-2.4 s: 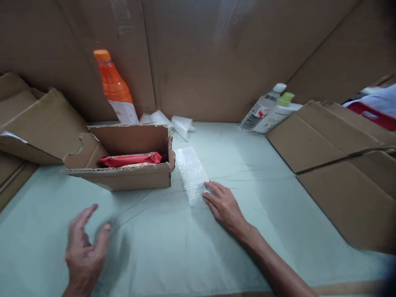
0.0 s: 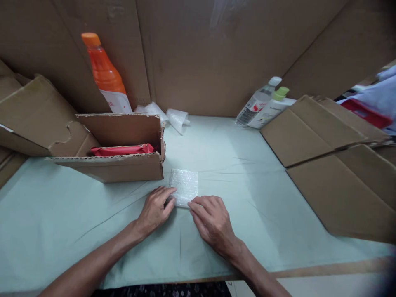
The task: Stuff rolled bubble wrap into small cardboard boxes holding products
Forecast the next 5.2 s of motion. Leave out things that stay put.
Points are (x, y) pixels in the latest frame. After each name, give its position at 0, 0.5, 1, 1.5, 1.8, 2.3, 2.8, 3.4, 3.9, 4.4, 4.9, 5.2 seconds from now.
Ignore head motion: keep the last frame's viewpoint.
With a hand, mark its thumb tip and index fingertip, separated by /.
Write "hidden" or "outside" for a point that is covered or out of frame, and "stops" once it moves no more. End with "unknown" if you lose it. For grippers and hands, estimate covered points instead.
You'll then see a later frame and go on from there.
bubble wrap strip: (184, 188) (181, 196) (177, 191) (173, 202) (174, 206) (171, 202) (188, 166) (168, 136) (148, 130) (143, 143) (144, 143) (146, 149)
left hand: (172, 197)/(178, 190) (171, 209)/(179, 205) (169, 205)/(175, 197) (168, 204)/(163, 183) (169, 207)/(167, 188) (163, 203)/(164, 193) (160, 197)/(162, 191) (161, 199)/(165, 194) stops
right hand: (194, 207)/(186, 204) (189, 208)/(183, 205) (186, 200)/(181, 198) (183, 206)/(177, 204) (184, 211)/(180, 197) (182, 201)/(179, 200) (201, 163)/(200, 160) (180, 128)/(181, 126) (159, 123)/(160, 124) (151, 133)/(148, 136) (152, 134)/(150, 137) (157, 139)/(153, 145)

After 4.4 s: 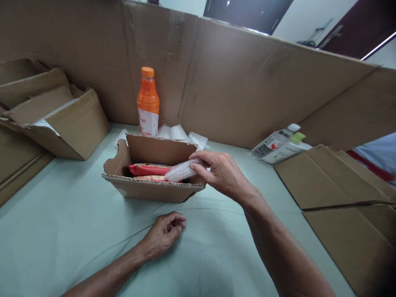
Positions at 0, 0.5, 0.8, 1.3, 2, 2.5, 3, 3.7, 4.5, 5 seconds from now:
bubble wrap strip: (184, 171) (187, 171) (187, 178) (189, 178) (191, 169) (198, 171) (183, 154) (182, 164) (183, 165) (217, 174)
cardboard box with red snack packets: (155, 173) (155, 173) (155, 173) (155, 173) (155, 173) (155, 173) (155, 173) (155, 173) (155, 173) (201, 187)
left hand: (184, 228)/(186, 223) (185, 229)/(187, 224) (184, 230)/(187, 224) (183, 229)/(186, 225) (183, 228)/(187, 224) (182, 229)/(188, 224) (182, 228)/(188, 224) (182, 227)/(188, 223) (118, 198)/(111, 185) (161, 212)/(155, 193)
right hand: (194, 164)/(189, 164) (197, 165)/(193, 167) (200, 171)/(195, 175) (202, 171)/(196, 176) (201, 155)/(201, 160) (207, 160)/(201, 166) (192, 147)/(196, 158) (190, 161)/(190, 167) (205, 187)/(206, 168) (219, 206)/(223, 197)

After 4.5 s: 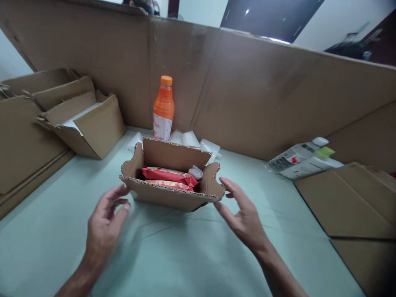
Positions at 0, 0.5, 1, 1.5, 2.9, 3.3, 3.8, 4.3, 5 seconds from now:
bubble wrap strip: (196, 173) (232, 187) (201, 178) (103, 153) (52, 137) (51, 138) hidden hidden hidden
cardboard box with red snack packets: (171, 179) (213, 197) (181, 191) (67, 182) (36, 173) (42, 171) stops
left hand: (130, 201)/(124, 187) (170, 220)/(165, 199) (144, 223)/(137, 205) (60, 219)/(36, 215) (55, 203)/(25, 202) (88, 223)/(61, 216) (126, 231)/(123, 215) (139, 251)/(142, 232) (148, 204)/(153, 194)
right hand: (218, 199)/(220, 180) (232, 222)/(236, 212) (204, 210)/(206, 206) (118, 193)/(124, 165) (90, 194)/(81, 173) (92, 201)/(89, 188) (138, 246)/(132, 231) (145, 230)/(139, 224) (154, 217)/(149, 211)

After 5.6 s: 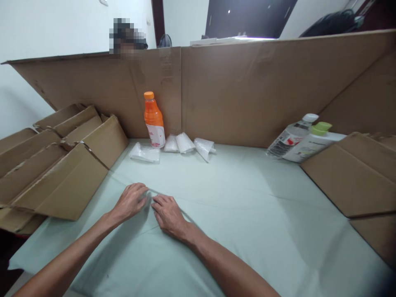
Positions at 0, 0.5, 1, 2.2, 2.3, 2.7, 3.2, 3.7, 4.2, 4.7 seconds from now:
bubble wrap strip: (145, 153) (145, 153) (145, 153) (156, 157) (155, 158) (179, 188) (170, 214) (163, 238) (167, 250) (180, 236)
cardboard box with blue and white snack bags: (379, 239) (379, 239) (379, 239) (379, 239) (379, 239) (379, 239) (379, 239) outside (212, 154) (211, 151)
left hand: (143, 198)/(149, 192) (138, 174)/(140, 163) (148, 203)/(157, 196) (157, 164)/(157, 163) (161, 168)/(161, 166) (174, 191)/(176, 188) unknown
right hand: (155, 213)/(150, 209) (155, 213)/(150, 209) (153, 214)/(150, 210) (194, 207)/(191, 196) (193, 207)/(194, 189) (200, 225)/(198, 218) outside outside (216, 160)/(212, 154) (225, 253)/(215, 255)

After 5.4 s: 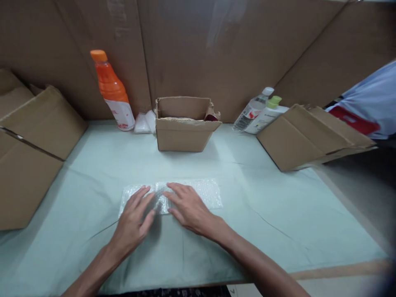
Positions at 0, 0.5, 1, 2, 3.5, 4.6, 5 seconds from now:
bubble wrap strip: (170, 196) (173, 198) (170, 201) (170, 214) (171, 202) (177, 188) (178, 206)
left hand: (151, 212)/(153, 197) (137, 214)/(140, 198) (129, 211)/(134, 208) (155, 247)/(165, 239) (157, 215)/(161, 206) (161, 201)/(157, 178) (173, 212)/(173, 187)
right hand: (173, 208)/(167, 194) (217, 201)/(214, 190) (211, 194)/(209, 194) (198, 273)/(191, 237) (180, 222)/(176, 211) (183, 196)/(180, 190) (181, 217)/(173, 195)

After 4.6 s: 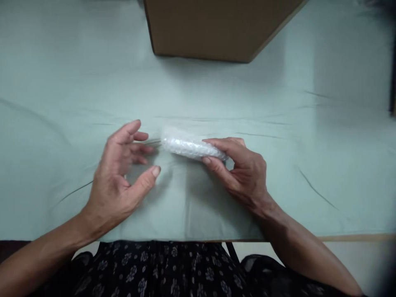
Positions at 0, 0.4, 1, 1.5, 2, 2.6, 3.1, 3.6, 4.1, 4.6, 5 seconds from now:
bubble wrap strip: (193, 146) (200, 203) (286, 140) hidden (181, 93) (234, 55) (20, 55) outside outside hidden hidden
cardboard box with blue and white snack bags: (213, 26) (213, 26) hidden hidden hidden (223, 52) hidden hidden hidden hidden hidden
left hand: (161, 166)/(148, 122) (184, 192)/(187, 149) unknown
right hand: (203, 157)/(197, 145) (198, 201)/(185, 158) (250, 151)/(248, 144) unknown

